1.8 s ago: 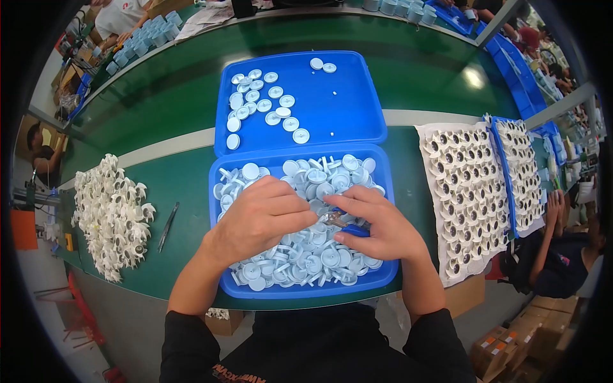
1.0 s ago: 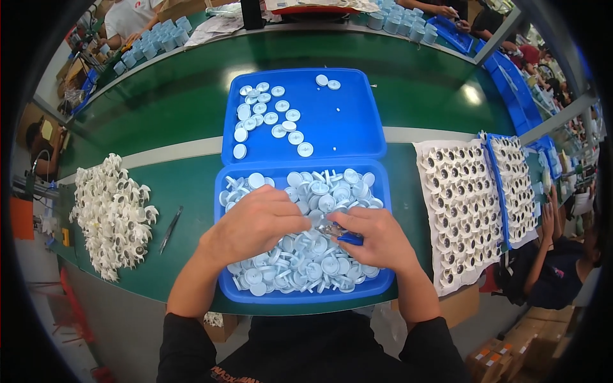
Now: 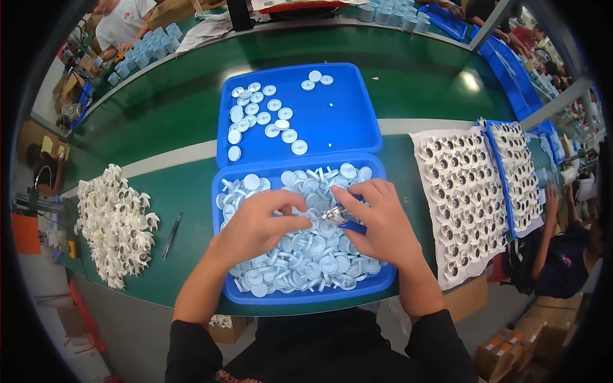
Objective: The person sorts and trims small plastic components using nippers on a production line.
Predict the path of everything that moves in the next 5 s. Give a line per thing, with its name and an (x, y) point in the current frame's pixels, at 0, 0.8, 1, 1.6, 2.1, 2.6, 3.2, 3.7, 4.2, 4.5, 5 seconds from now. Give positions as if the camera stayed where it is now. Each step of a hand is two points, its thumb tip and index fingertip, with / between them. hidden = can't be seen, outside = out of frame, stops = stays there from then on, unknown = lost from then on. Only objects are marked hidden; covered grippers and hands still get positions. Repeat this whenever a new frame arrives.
blue-handled nippers: (343, 220) (340, 234) (338, 234) (338, 225) (338, 224) (338, 221) (335, 224) (336, 223) (335, 221) (335, 227) (334, 228)
light blue plastic disc: (308, 216) (315, 225) (312, 225) (273, 127) hidden hidden hidden hidden hidden hidden hidden
light blue plastic disc: hidden hidden hidden hidden hidden (298, 206) (308, 219) (306, 216) (307, 218) (309, 221) (304, 223)
left hand: (290, 224)/(306, 220) (291, 235)/(311, 236) (287, 234)/(307, 237) (265, 204)/(267, 182) (265, 210)/(267, 190) (300, 217)/(300, 197) (313, 231)/(321, 210) (315, 231)/(316, 204) (321, 236)/(316, 208) (322, 236)/(317, 209) (315, 238)/(311, 215)
right hand: (348, 229)/(333, 192) (337, 244)/(322, 211) (339, 243)/(322, 215) (345, 233)/(329, 199) (342, 232)/(328, 197) (341, 230)/(330, 193) (333, 234)/(323, 195) (336, 233)/(326, 194) (333, 234)/(324, 195) (332, 237)/(324, 202) (335, 237)/(327, 210)

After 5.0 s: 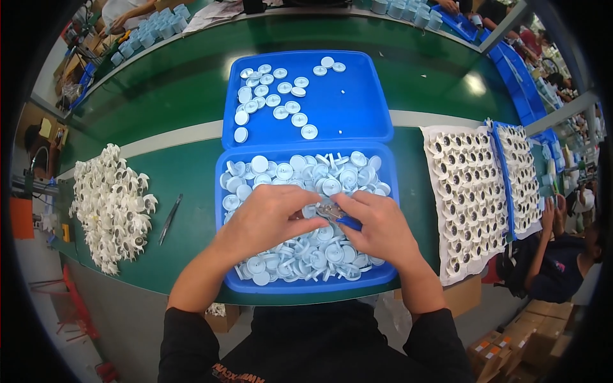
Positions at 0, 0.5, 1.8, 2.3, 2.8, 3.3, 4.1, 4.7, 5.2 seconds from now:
blue-handled nippers: (340, 216) (355, 221) (358, 187) (350, 199) (344, 205) (352, 205) (341, 205) stops
light blue plastic disc: (311, 211) (280, 112) stops
light blue plastic disc: hidden hidden (327, 195) (322, 194) (323, 196) (303, 178) hidden hidden hidden
light blue plastic disc: hidden hidden hidden hidden hidden hidden (296, 189) (313, 196) (313, 201)
left hand: (322, 227)/(318, 202) (318, 216)/(323, 183) (329, 209)/(331, 180) (323, 210)/(325, 172) (320, 214)/(325, 174) (301, 194)/(301, 160) (295, 199)/(294, 185) (317, 211)/(322, 185) (322, 216)/(327, 190)
right hand: (340, 226)/(334, 198) (361, 231)/(345, 197) (328, 196)/(336, 181) (335, 209)/(335, 179) (327, 216)/(329, 190) (339, 207)/(341, 191) (337, 214)/(337, 180) stops

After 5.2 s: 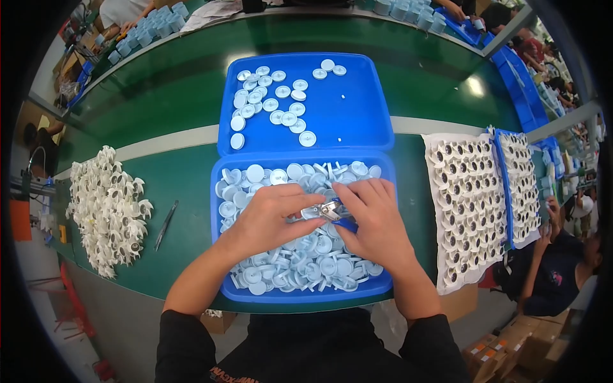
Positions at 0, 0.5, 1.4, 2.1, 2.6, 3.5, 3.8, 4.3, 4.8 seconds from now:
light blue plastic disc: (310, 212) (309, 210) (260, 117) stops
light blue plastic disc: hidden hidden hidden (310, 202) (314, 206) (313, 202) (275, 138) (276, 129) (276, 129)
left hand: (319, 226)/(325, 200) (316, 222)/(320, 202) (279, 210)/(272, 204) (304, 219)/(319, 190) (308, 221)/(322, 190) (305, 219)/(321, 190) (277, 161)/(270, 124) (285, 206)/(284, 188) (309, 218)/(313, 192)
right hand: (338, 224)/(335, 187) (342, 224)/(335, 199) (347, 227)/(335, 189) (339, 225)/(338, 180) (340, 221)/(341, 175) (341, 222)/(337, 191) (345, 221)/(337, 185) (344, 222)/(337, 181) (344, 220)/(339, 179)

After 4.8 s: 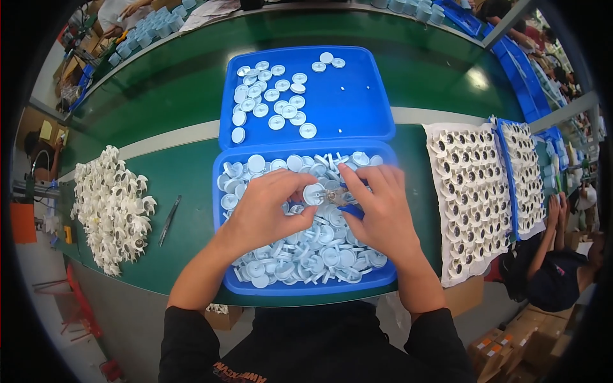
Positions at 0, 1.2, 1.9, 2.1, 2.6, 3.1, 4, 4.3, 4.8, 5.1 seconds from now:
blue-handled nippers: (344, 201) (338, 205) (333, 210) (334, 210) (336, 202) (344, 202) (342, 211) (340, 215) (344, 202) (344, 206)
light blue plastic disc: hidden hidden (279, 166) (284, 165) (286, 132) stops
light blue plastic disc: hidden hidden hidden hidden hidden (305, 190) (318, 207) (319, 207) (281, 126) hidden
left hand: (310, 209)/(314, 182) (317, 212)/(311, 190) (279, 195)/(281, 182) (281, 176)/(282, 153) (285, 180)/(295, 163) (288, 196)/(299, 190) (304, 221)/(314, 212) (300, 222)/(312, 213) (269, 158)/(270, 137) (261, 180)/(256, 169)
right hand: (347, 211)/(340, 169) (338, 215)/(332, 188) (343, 216)/(330, 182) (349, 210)/(332, 183) (346, 212)/(333, 175) (341, 211)/(337, 172) (335, 226)/(328, 192) (335, 224)/(328, 198) (343, 212)/(336, 182) (342, 214)/(335, 183)

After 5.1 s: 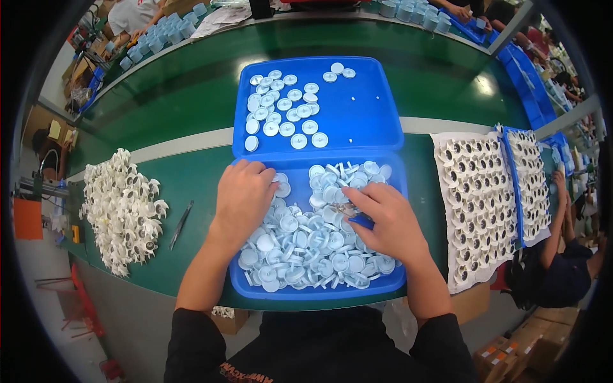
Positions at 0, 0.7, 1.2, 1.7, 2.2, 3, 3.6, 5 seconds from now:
blue-handled nippers: (353, 214) (344, 217) (339, 220) (337, 223) (347, 213) (346, 211) (339, 217) (335, 223)
light blue plastic disc: hidden (312, 215) (317, 215) (317, 216) (314, 199) hidden hidden hidden
light blue plastic disc: hidden hidden hidden hidden hidden (301, 189) (321, 211) (316, 217)
left hand: (273, 187)/(268, 177) (311, 191)/(323, 209) (312, 193)/(321, 213) (313, 193)/(322, 217) (312, 189)/(311, 205) (301, 200)/(305, 176) (319, 220)/(327, 205) (320, 230)/(322, 210)
right hand: (351, 222)/(345, 192) (348, 223)/(338, 188) (342, 232)/(331, 192) (343, 231)/(329, 199) (350, 221)/(341, 192) (348, 221)/(340, 189) (348, 227)/(334, 190) (346, 229)/(332, 206)

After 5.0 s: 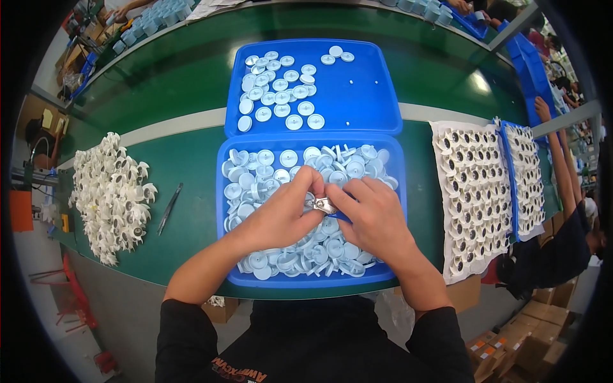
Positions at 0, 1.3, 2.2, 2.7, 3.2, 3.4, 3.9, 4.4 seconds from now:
blue-handled nippers: (329, 208) (338, 197) (341, 196) (342, 196) (341, 200) stops
light blue plastic disc: (310, 202) (280, 85) stops
light blue plastic disc: hidden hidden (316, 187) (318, 191) (314, 192) (302, 171) (334, 65) (334, 65)
left hand: (315, 216)/(316, 194) (283, 170)/(280, 160) (320, 201)/(321, 182) (322, 203)/(322, 186) (322, 204)/(314, 189) (308, 189)/(307, 165) (291, 190)/(291, 171) (279, 184)/(275, 169)
right hand: (341, 215)/(328, 189) (348, 209)/(336, 169) unknown

